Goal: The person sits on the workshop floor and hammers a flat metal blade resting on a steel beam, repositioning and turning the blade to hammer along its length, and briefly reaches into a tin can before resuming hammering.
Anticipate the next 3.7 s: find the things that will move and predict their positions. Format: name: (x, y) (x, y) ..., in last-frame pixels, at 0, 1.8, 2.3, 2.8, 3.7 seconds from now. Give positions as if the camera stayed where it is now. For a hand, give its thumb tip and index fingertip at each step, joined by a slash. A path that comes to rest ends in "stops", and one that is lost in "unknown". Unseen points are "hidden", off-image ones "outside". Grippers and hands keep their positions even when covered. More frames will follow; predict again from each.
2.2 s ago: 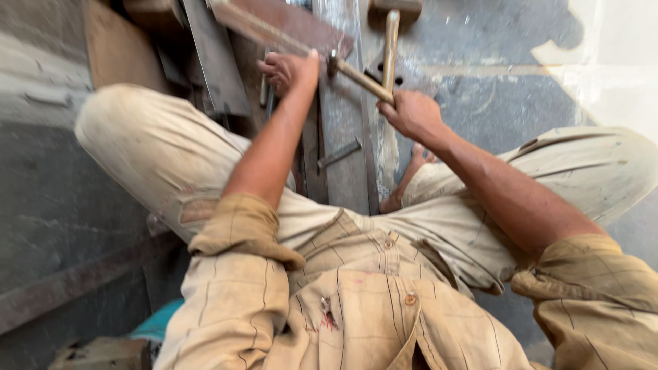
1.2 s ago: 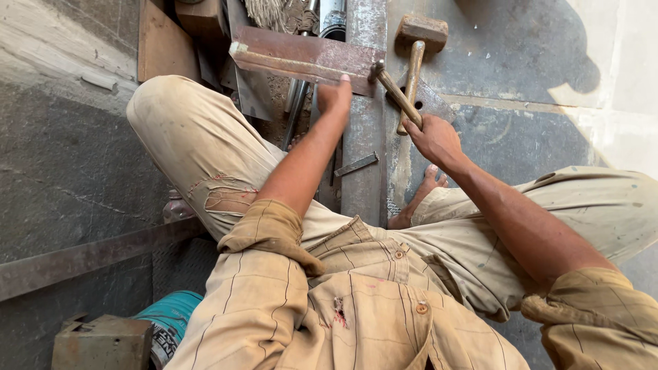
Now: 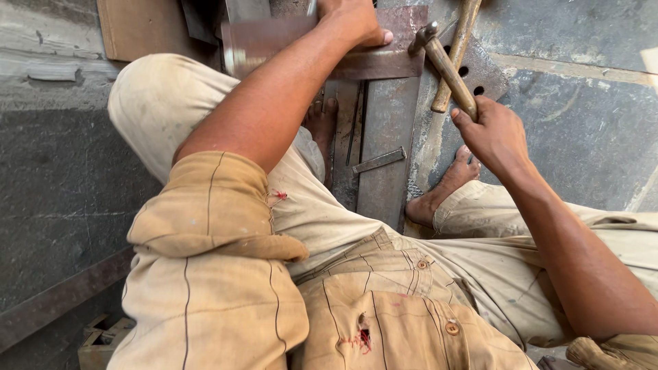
rusty reddish flat metal blade: (327, 46) (353, 61) stops
small ball-peen hammer with wooden handle: (449, 74) (443, 75) (440, 77) (442, 77) (437, 61)
right hand: (454, 113)/(467, 120) (449, 106)/(472, 120) (446, 104)/(467, 119) (447, 104)/(468, 118) (442, 92)/(458, 100)

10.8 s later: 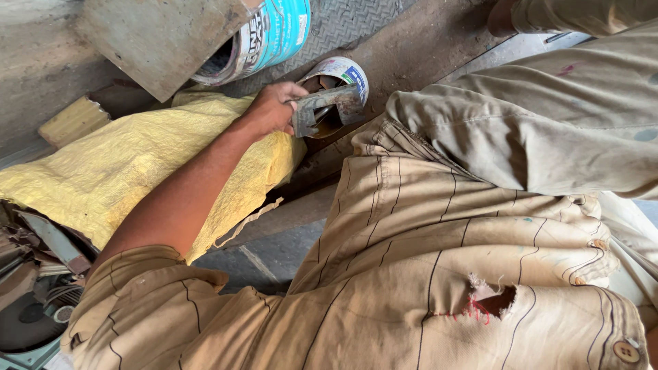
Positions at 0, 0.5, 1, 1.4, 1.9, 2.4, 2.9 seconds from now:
grey rusty C-shaped metal plate: (326, 106) (374, 67) outside outside outside outside outside
left hand: (298, 104)/(306, 96) (335, 75)/(341, 62) (402, 28)/outside outside outside outside outside

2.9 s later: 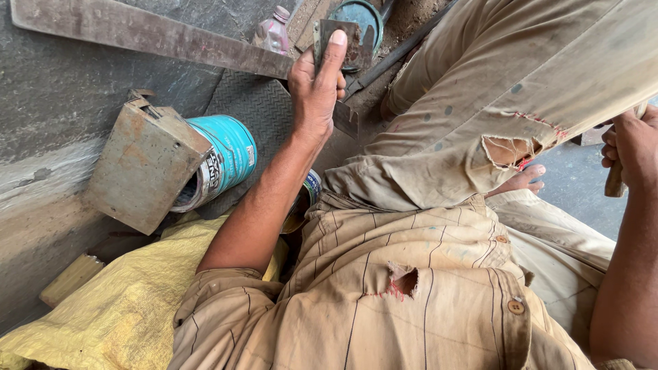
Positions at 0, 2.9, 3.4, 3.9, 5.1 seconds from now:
rusty reddish flat metal blade: hidden hidden hidden (608, 61) outside
small ball-peen hammer with wooden handle: (617, 177) hidden (632, 181) (641, 86) (641, 153)
grey rusty C-shaped metal plate: (341, 57) (292, 198) hidden hidden hidden
left hand: (338, 41)/(343, 60) (281, 202)/(276, 199) (296, 195)/(292, 197) (342, 73)/(344, 64) outside

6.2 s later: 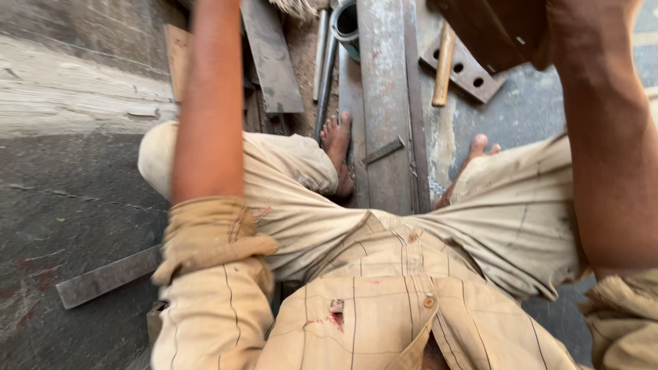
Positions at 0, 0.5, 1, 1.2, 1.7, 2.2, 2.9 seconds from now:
rusty reddish flat metal blade: hidden outside outside outside outside (464, 17) (335, 53)
small ball-peen hammer with wooden handle: hidden outside (580, 25) (575, 31) outside outside outside
long grey metal sheet: (271, 57) (262, 18) (264, 13) outside outside (249, 4) (249, 4)

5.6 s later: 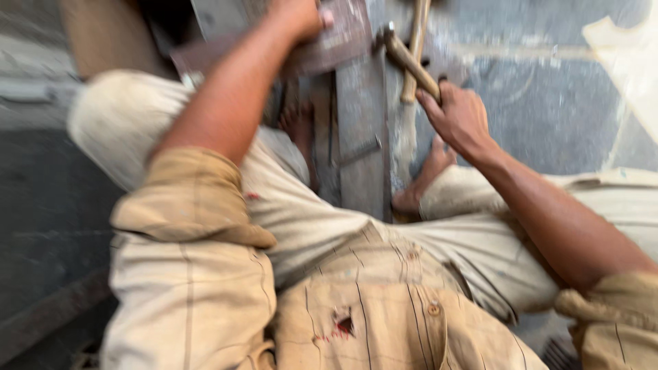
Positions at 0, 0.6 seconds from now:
small ball-peen hammer with wooden handle: (413, 68) (386, 87)
right hand: (417, 95)/(437, 105) (388, 100)/(392, 120)

